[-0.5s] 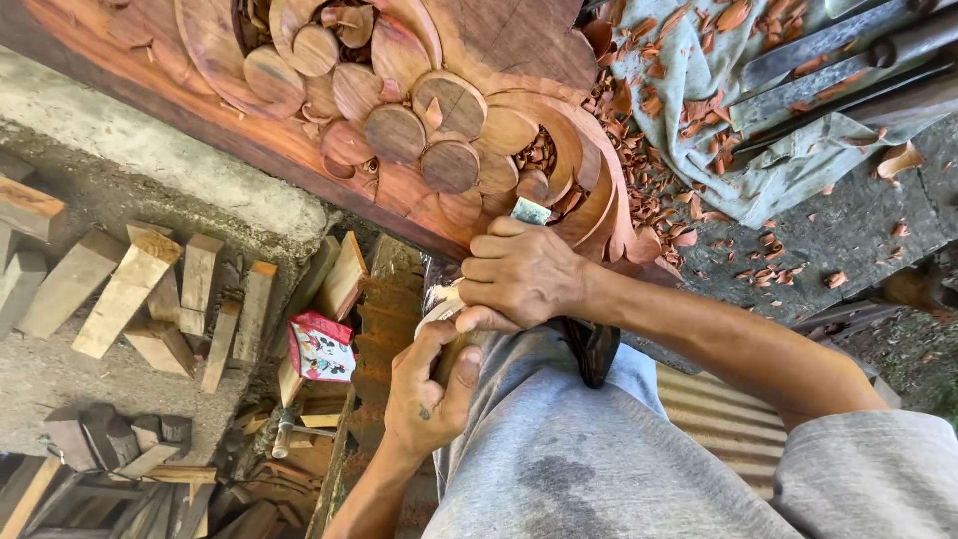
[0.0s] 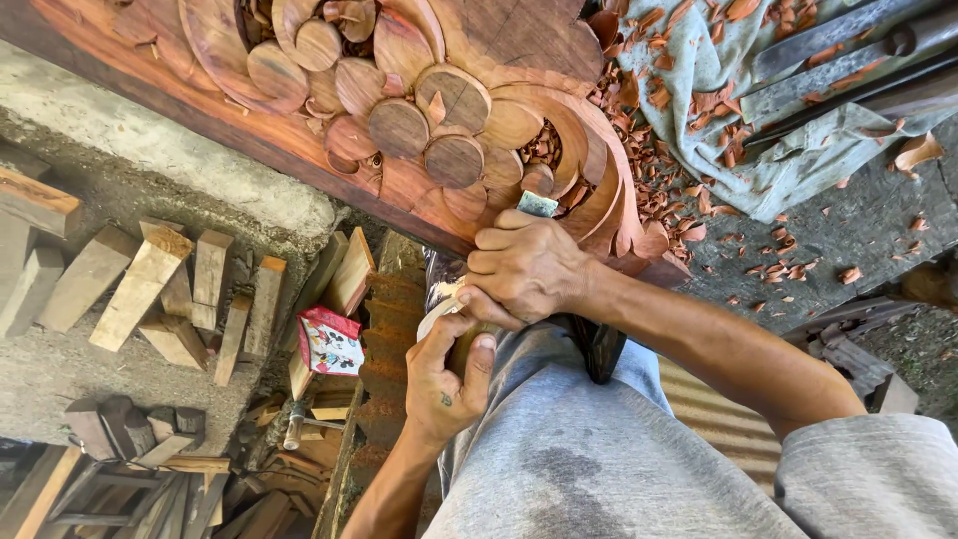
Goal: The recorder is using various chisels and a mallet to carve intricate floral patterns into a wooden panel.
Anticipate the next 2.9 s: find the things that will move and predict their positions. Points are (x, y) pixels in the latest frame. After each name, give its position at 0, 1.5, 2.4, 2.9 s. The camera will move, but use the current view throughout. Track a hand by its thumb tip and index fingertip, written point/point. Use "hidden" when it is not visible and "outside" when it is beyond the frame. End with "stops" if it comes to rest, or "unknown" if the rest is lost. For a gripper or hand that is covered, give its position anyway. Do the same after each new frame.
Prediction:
wood-handled steel chisel: (497, 284) (503, 292) (519, 293) (508, 300)
left hand: (488, 341)/(481, 323) (493, 355)/(480, 320) (531, 405)/(496, 409) (503, 366)/(495, 341)
right hand: (460, 297)/(494, 292) (468, 300)/(501, 293) (479, 300)/(518, 289) (471, 327)/(504, 307)

